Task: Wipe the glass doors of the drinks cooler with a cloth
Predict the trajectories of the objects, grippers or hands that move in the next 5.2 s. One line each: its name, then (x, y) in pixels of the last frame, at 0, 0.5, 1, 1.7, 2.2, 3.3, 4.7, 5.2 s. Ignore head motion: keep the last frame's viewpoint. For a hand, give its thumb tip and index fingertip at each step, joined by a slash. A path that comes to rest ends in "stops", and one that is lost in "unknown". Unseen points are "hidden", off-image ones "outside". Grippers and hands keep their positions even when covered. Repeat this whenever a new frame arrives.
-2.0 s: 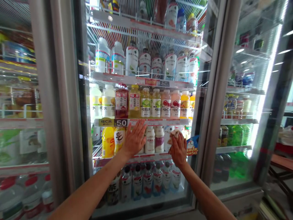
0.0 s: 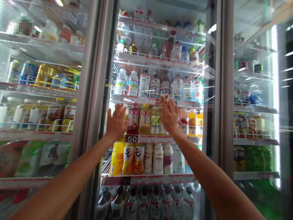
small beige cleaning cloth: (166, 103) (162, 102) (155, 110) (153, 110) (151, 112) (153, 118) (118, 98) (127, 95)
left hand: (129, 119)/(127, 107) (123, 115)/(120, 103) (162, 119)/(159, 109) (153, 117)/(155, 108) (152, 121)/(154, 112) (150, 127)/(155, 118) (130, 108)/(127, 98) (137, 106)/(135, 95)
right hand: (166, 112)/(164, 101) (165, 110)/(166, 98) (171, 118)/(170, 108) (175, 118)/(176, 109) (176, 119)/(178, 109) (176, 119)/(177, 110) (177, 120)/(178, 111) (185, 122)/(186, 113)

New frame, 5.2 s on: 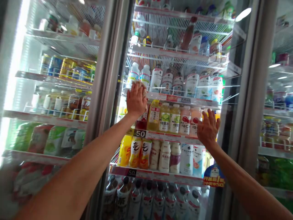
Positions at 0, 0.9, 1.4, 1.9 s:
small beige cleaning cloth: (138, 89) (197, 123) (211, 121) (185, 124)
left hand: (148, 100)/(147, 89) (192, 129)/(202, 124) (210, 129)/(219, 123) (182, 132)/(191, 127)
right hand: (198, 122)/(201, 111) (226, 127)/(230, 115) (236, 131)/(241, 119) (212, 128)/(214, 117)

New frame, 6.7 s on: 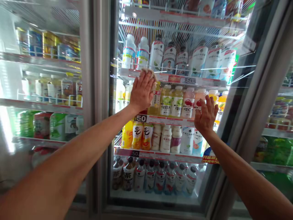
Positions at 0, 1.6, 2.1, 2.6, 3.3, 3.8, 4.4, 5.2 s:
small beige cleaning cloth: (148, 78) (149, 116) (149, 125) (159, 128) (185, 102) (145, 74) (74, 23) hidden
metal-framed glass cooler door: (175, 97) (175, 97) (175, 97) (175, 97) (175, 97) (175, 97) (182, 89) (194, 73)
left hand: (155, 101)/(160, 88) (144, 127)/(154, 121) (142, 133)/(152, 127) (152, 134)/(162, 131) (177, 108)/(189, 102) unknown
right hand: (197, 110)/(200, 99) (197, 110)/(199, 99) (197, 111)/(200, 100) (197, 111)/(200, 100) (194, 110)/(196, 98) outside (92, 16)/(91, 21) unknown

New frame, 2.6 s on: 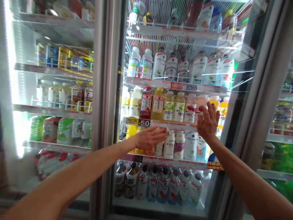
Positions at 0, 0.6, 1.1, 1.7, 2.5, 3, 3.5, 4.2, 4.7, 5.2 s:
small beige cleaning cloth: (163, 133) (187, 108) (150, 83) (91, 42) hidden hidden hidden hidden hidden hidden
metal-framed glass cooler door: (178, 103) (178, 103) (178, 103) (184, 95) (195, 82) hidden hidden hidden hidden hidden
left hand: (156, 139)/(166, 136) (179, 113)/(191, 108) unknown
right hand: (199, 117)/(201, 106) (197, 115)/(198, 105) (166, 11)/(163, 16) (105, 35)/(105, 39) unknown

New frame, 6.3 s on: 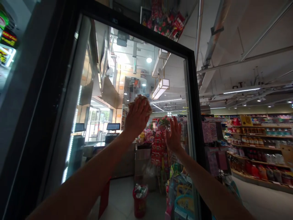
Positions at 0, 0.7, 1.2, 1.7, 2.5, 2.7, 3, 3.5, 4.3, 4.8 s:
small beige cleaning cloth: (141, 106) (119, 77) (103, 85) (78, 96) (150, 147) (134, 103) (164, 101) (174, 106) (164, 127) (139, 134)
metal-framed glass cooler door: (130, 171) (135, 160) (139, 162) (142, 165) (140, 168) (140, 165) (141, 165) (144, 166) (155, 165) (146, 173)
left hand: (146, 113)/(145, 102) (138, 86)/(136, 75) (123, 97)/(120, 85) (104, 107)/(97, 93) (145, 152)/(153, 144) (142, 116)/(143, 106) (169, 114)/(170, 105) (177, 117)/(180, 111) (165, 137)/(170, 130) (145, 147)/(146, 136)
right hand: (164, 131)/(167, 119) (164, 129)/(168, 119) (163, 129)/(166, 120) (162, 129)/(165, 120) (167, 130)/(171, 120) (171, 129)/(175, 119) (186, 126)/(191, 117) (190, 131)/(195, 123) (182, 137)/(182, 126) (183, 138)/(184, 128)

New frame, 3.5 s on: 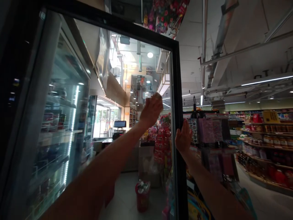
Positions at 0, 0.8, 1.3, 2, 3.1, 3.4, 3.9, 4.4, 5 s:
small beige cleaning cloth: (156, 101) (143, 126) (110, 134) (84, 152) (108, 144) (125, 157) (125, 177) (140, 180) (141, 178)
metal-framed glass cooler door: (117, 168) (125, 169) (116, 177) (112, 181) (108, 184) (108, 181) (108, 183) (110, 186) (111, 187)
left hand: (160, 115)/(164, 107) (144, 138)/(150, 129) (117, 147)/(118, 136) (99, 163)/(99, 151) (113, 158)/(118, 148) (118, 173)/(128, 163) (116, 191)/(127, 181) (133, 194)/(143, 184) (133, 195)/(144, 185)
right hand: (178, 131)/(184, 121) (167, 137)/(168, 125) (167, 139)/(169, 127) (164, 143)/(168, 130) (165, 144)/(168, 131) (166, 144)/(168, 132) (167, 145)/(169, 133) (168, 146)/(170, 133) (169, 147)/(171, 134)

